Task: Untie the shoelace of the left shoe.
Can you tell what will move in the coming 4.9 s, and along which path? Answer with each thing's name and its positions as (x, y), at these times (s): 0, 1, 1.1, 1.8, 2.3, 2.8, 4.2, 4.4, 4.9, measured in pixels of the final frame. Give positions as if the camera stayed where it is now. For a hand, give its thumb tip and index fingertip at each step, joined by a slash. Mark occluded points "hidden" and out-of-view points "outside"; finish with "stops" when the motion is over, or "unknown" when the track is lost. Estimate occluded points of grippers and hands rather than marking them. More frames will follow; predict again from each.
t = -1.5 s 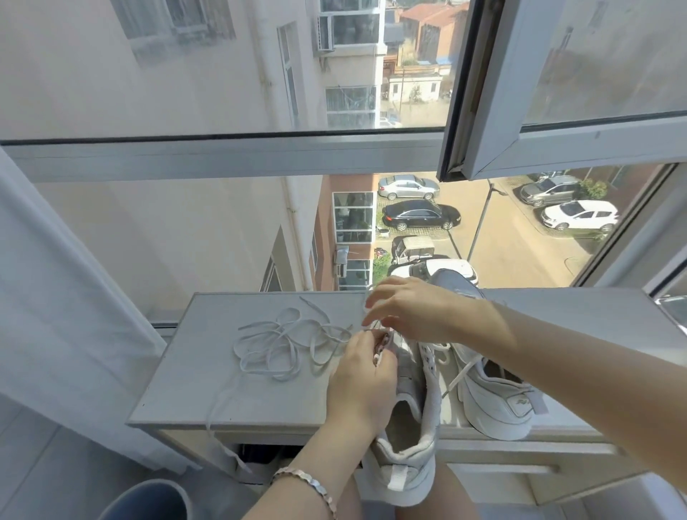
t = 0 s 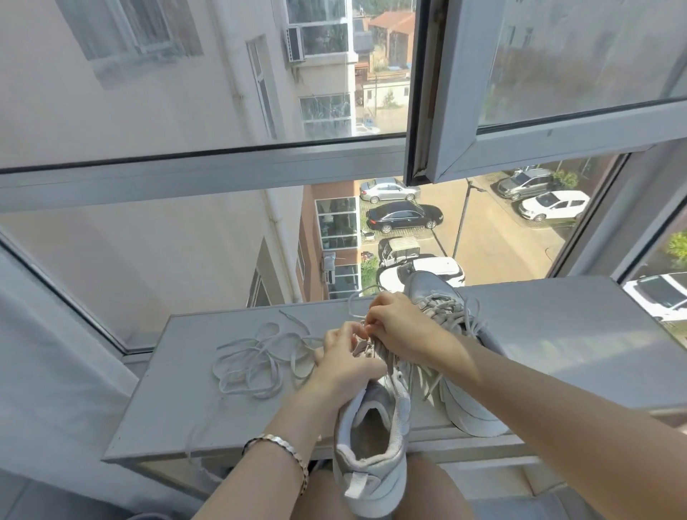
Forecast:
white sneaker: (376, 413) (368, 415) (368, 415) (352, 417) (355, 428) (361, 418) (367, 416) (370, 421) (373, 419)
off-white shoelace: (392, 359) (369, 345) (369, 343) (392, 357) (401, 365) (390, 348) (394, 354) (393, 353) (388, 339)
left hand: (376, 371)/(375, 341) (383, 357)/(378, 341) (384, 357)/(378, 339) (367, 350)/(367, 338) (356, 348)/(356, 354) (339, 343)/(340, 360) (343, 346)/(351, 326) (350, 345)/(356, 324) (350, 339)/(354, 324)
right hand: (363, 318)/(364, 318) (365, 322)/(366, 326) (366, 320)/(369, 329) (363, 319)/(361, 323) (353, 319)/(381, 332) (377, 297)/(378, 303) (368, 322)/(371, 324) (350, 321)/(387, 332) (367, 302)/(378, 332)

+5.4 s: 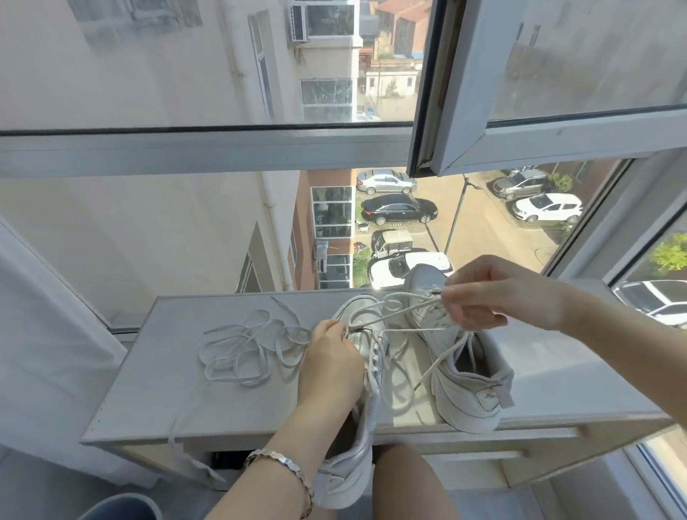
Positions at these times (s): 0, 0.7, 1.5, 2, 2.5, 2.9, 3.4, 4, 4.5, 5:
white sneaker: (362, 410) (365, 408) (346, 405) (356, 413) (358, 408) (362, 409) (361, 410) (358, 407) (357, 412) (357, 405)
off-white shoelace: (399, 313) (419, 308) (389, 353) (398, 359) (414, 283) (402, 356) (400, 354) (397, 340) (402, 365) (386, 348)
left hand: (337, 333)/(344, 315) (342, 340)/(345, 316) (336, 324)/(346, 324) (387, 344)/(357, 327) (370, 342)/(346, 339) (372, 341)/(346, 335) (369, 338)/(342, 324) (366, 339)/(354, 308) (376, 352)/(371, 316) (357, 344)/(345, 311)
right hand: (426, 302)/(462, 324) (475, 258)/(508, 294) (366, 326)/(374, 336) (367, 303)/(369, 311) (456, 211)/(463, 231) (370, 311)/(373, 304) (378, 308)/(383, 321) (404, 293)/(405, 301) (371, 329)/(383, 331) (392, 267)/(414, 284)

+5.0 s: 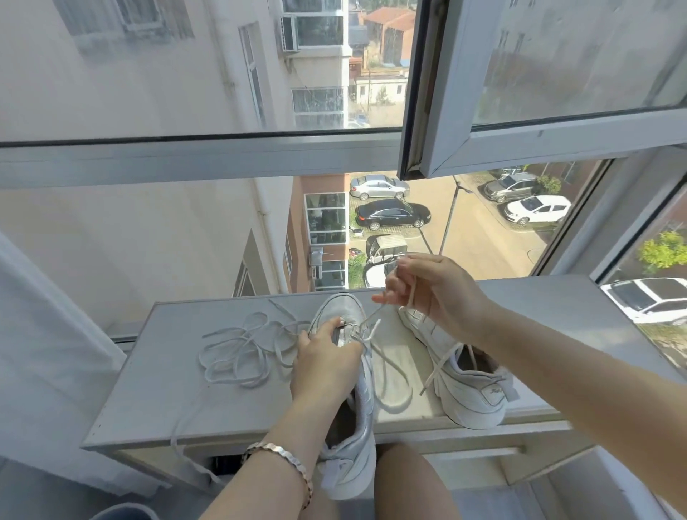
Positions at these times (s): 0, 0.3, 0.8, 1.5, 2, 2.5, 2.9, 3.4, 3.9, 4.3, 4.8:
off-white shoelace: (381, 343) (418, 296) (388, 361) (386, 334) (389, 316) (393, 367) (394, 374) (395, 369) (392, 346) (384, 335) (388, 350)
left hand: (353, 342)/(340, 311) (349, 345)/(339, 312) (351, 343)/(340, 312) (353, 344)/(342, 311) (352, 346)/(344, 311) (352, 343)/(344, 311) (352, 343)/(343, 311) (352, 345)/(344, 311) (354, 344)/(346, 312) (354, 348)/(350, 312) (355, 352)/(370, 332)
right hand: (384, 265)/(406, 280) (441, 217)/(465, 236) (348, 313)/(360, 312) (371, 275)/(401, 302) (425, 274)/(428, 281) (354, 321)/(372, 337) (352, 322)/(363, 327) (368, 319)/(369, 327) (402, 264)/(405, 273) (371, 263)/(372, 267) (365, 269)/(372, 281)

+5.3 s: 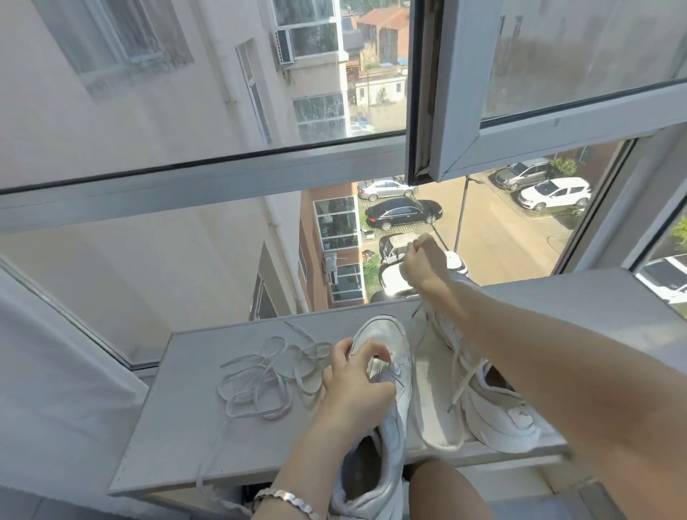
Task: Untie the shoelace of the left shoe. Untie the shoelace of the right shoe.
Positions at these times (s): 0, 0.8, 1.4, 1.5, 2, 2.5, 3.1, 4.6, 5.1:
off-white shoelace: (419, 348) (438, 354) (456, 348) (451, 324) (317, 308) (333, 304) (216, 433) hidden hidden
left hand: (380, 383)/(400, 361) (417, 359)/(414, 311) (461, 323)/(448, 346) (446, 295)/(448, 317) (242, 284)/(254, 292) (365, 351)/(363, 363) (167, 363)/(191, 360) (150, 448)/(162, 431) (356, 386)/(349, 374)
right hand: (407, 244)/(402, 252) (476, 337)/(464, 327) (492, 328)/(467, 300) (483, 322)/(466, 287) (380, 311)/(383, 348) (314, 210)/(313, 239) (228, 431)/(255, 438) (194, 441)/(196, 442) (502, 333)/(496, 306)

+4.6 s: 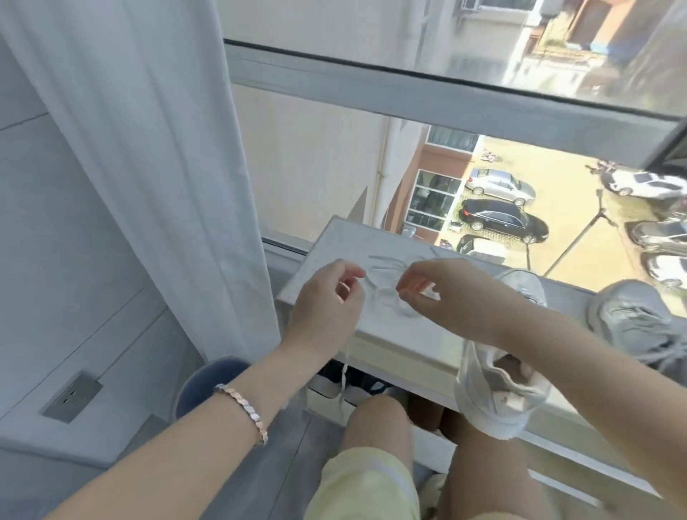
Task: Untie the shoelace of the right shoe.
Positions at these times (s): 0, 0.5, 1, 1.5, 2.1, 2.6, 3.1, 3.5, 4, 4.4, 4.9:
white sneaker: (502, 365) (512, 358) (562, 361) (675, 414) outside stops
white sneaker: (641, 327) (655, 368) (669, 364) outside (533, 345) (536, 345) (538, 343) (545, 345) stops
off-white shoelace: (649, 332) (649, 332) (649, 332) (649, 332) (500, 314) (537, 316) (534, 327) (524, 333) (514, 325) (483, 306) (456, 304)
left hand: (351, 279)/(362, 273) (512, 323)/(501, 312) (532, 315)/(535, 328) (675, 338)/(654, 324) (548, 321)/(554, 296) (535, 334)/(550, 299) (534, 331)/(566, 299) (545, 328)/(554, 331) (571, 329)/(556, 324) (515, 291)/(479, 304) (504, 265)/(472, 281)
right hand: (393, 289)/(386, 293) outside outside outside (546, 342)/(550, 343) outside/(670, 288) outside (625, 307)/(634, 293) (539, 325)/(534, 304) (542, 318)/(534, 300) (536, 337)/(537, 323)

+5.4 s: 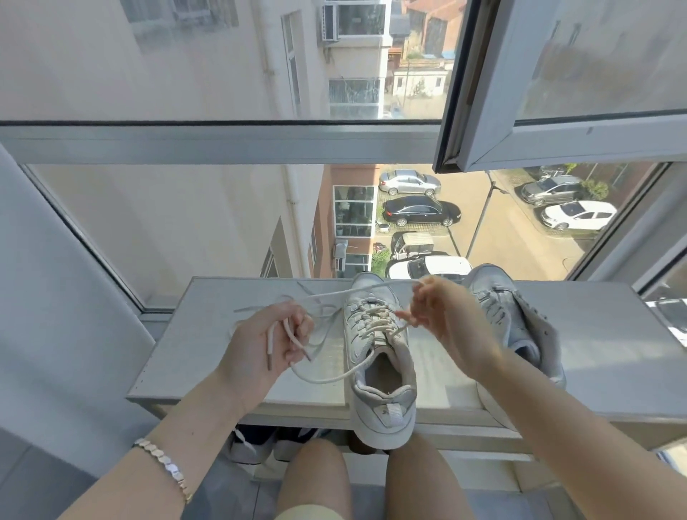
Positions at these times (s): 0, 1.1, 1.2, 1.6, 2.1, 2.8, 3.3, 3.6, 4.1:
white sneaker: (379, 359) (380, 365) (382, 362) (388, 357) (396, 357) stops
off-white shoelace: (360, 316) (365, 327) (372, 324) (385, 313) (394, 314) (377, 313) (397, 318) (397, 314) (407, 322)
left hand: (305, 315)/(297, 324) (374, 339)/(373, 315) (372, 342)/(371, 315) (375, 336)/(374, 316) (383, 336)/(382, 319) (391, 334)/(394, 318) (386, 337)/(382, 314) (384, 332)/(383, 314) (392, 317)/(389, 316)
right hand: (420, 288)/(421, 304) (368, 315)/(379, 333) (381, 300)/(391, 316) (388, 270)/(423, 300) (419, 279)/(439, 307) (373, 326)/(371, 320) (418, 267)/(411, 274) (402, 285)/(409, 276) (424, 311)/(439, 345)

